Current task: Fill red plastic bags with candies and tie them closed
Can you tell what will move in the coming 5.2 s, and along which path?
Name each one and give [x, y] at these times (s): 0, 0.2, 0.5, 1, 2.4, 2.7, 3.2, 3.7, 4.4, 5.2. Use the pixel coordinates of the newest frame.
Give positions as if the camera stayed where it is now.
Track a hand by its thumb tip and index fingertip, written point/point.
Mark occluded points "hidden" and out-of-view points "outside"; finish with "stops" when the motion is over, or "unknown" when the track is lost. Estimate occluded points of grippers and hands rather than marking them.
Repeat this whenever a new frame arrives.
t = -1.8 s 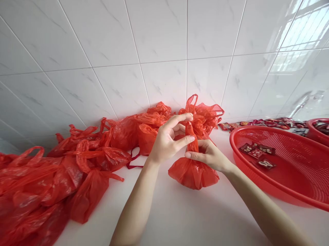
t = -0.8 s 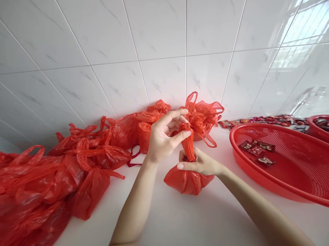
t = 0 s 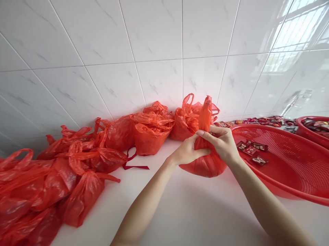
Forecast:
filled red plastic bag: [204, 157] [202, 159] [202, 161] [196, 149] [189, 160] [185, 164] [12, 142] [61, 149] stops
thin red plastic bag with loop handles: [200, 113] [200, 113] [200, 113] [200, 113] [200, 113] [200, 113] [200, 113] [200, 113] [201, 111] [213, 111]
left hand: [211, 150]/[217, 137] [208, 150]/[214, 148] [207, 149]/[210, 153] [199, 135]/[201, 133] [202, 145]/[203, 143] [184, 140]/[189, 141] [24, 108]/[30, 107] [81, 128]/[51, 108] [200, 121]/[198, 113] [190, 117]/[194, 114]
right hand: [200, 130]/[202, 140] [198, 131]/[206, 142] [196, 132]/[209, 144] [193, 141]/[196, 147] [189, 153]/[190, 153] [186, 163]/[178, 147] [198, 159]/[192, 152] [198, 205]/[193, 203] [195, 210]/[194, 216] [210, 161]/[197, 165]

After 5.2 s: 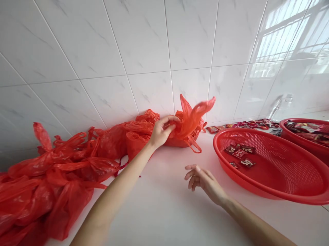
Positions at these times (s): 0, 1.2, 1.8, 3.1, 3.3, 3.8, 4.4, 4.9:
thin red plastic bag with loop handles: [190, 120] [180, 174] [179, 174] [182, 178] [180, 180] [180, 185] [177, 181] [176, 178]
left hand: [176, 125]/[179, 122] [162, 161]/[168, 165] [159, 190]/[168, 177] [167, 170]/[170, 174] [165, 180]/[168, 174] [165, 199]/[175, 176] [164, 183]/[164, 184] [162, 181]/[169, 181]
right hand: [195, 165]/[185, 170] [195, 169]/[194, 160] [202, 170]/[198, 158] [190, 194]/[191, 197] [188, 198]/[186, 201] [193, 195]/[190, 180] [193, 187]/[192, 188] [193, 180]/[191, 183]

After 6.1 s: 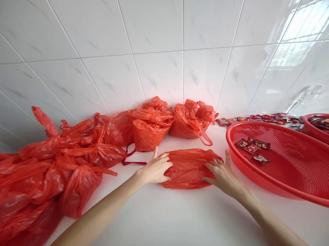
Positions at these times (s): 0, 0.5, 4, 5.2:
handful of red wrapped candies: [252, 146] [252, 146] [240, 148] [254, 150]
left hand: [169, 178]/[170, 172] [195, 198]/[198, 186] unknown
right hand: [203, 174]/[206, 173] [203, 173]/[203, 176] [239, 159]/[231, 147] [254, 156]/[255, 152]

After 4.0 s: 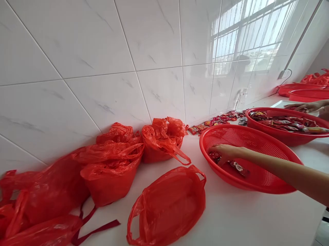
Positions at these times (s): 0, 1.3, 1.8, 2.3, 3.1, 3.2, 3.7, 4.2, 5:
handful of red wrapped candies: [216, 156] [227, 156] [221, 153] [212, 147] [167, 207] stops
right hand: [218, 166]/[208, 155] [228, 161]/[228, 155] unknown

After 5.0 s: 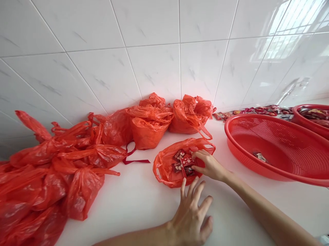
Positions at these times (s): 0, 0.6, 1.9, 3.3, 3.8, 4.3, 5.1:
handful of red wrapped candies: [185, 163] [189, 164] [190, 167] [193, 159] stops
red and white wrapped candy: hidden hidden hidden [182, 143] [185, 148] [194, 151] [194, 153]
left hand: [212, 220]/[212, 201] [180, 169]/[185, 158] [187, 157]/[189, 159] [184, 144]/[188, 139] [189, 149]/[189, 144] [195, 152]/[194, 143] [196, 153]/[193, 152]
right hand: [192, 166]/[192, 163] [191, 172]/[189, 163] [193, 163]/[194, 161] [199, 160]/[195, 153] [198, 158]/[197, 151] [196, 156]/[194, 156] [199, 153]/[197, 160]

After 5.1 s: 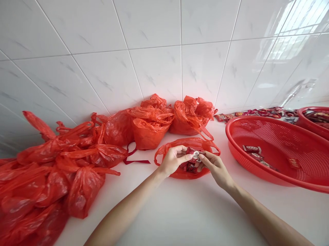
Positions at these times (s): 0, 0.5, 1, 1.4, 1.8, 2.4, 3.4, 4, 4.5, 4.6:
red and white wrapped candy: [194, 154] [187, 152] hidden hidden hidden hidden hidden hidden hidden hidden
dark red wrapped candy: hidden [191, 166] [191, 166] [191, 166] [193, 160] [195, 155] stops
left hand: [195, 155]/[193, 154] [185, 150]/[185, 143] [186, 166]/[190, 156] [189, 171]/[194, 165] [191, 164]/[194, 158] [194, 162]/[195, 153] [199, 161]/[200, 158] [197, 153]/[197, 161] [198, 165]/[200, 159] [191, 164]/[194, 152]
right hand: [199, 154]/[197, 161] [201, 152]/[200, 151] [200, 158]/[200, 152] [201, 159]/[198, 153] [197, 157]/[197, 153] [199, 156]/[200, 150] [200, 156]/[201, 162] [203, 153]/[203, 160] [202, 151]/[203, 158] [200, 152]/[199, 157]

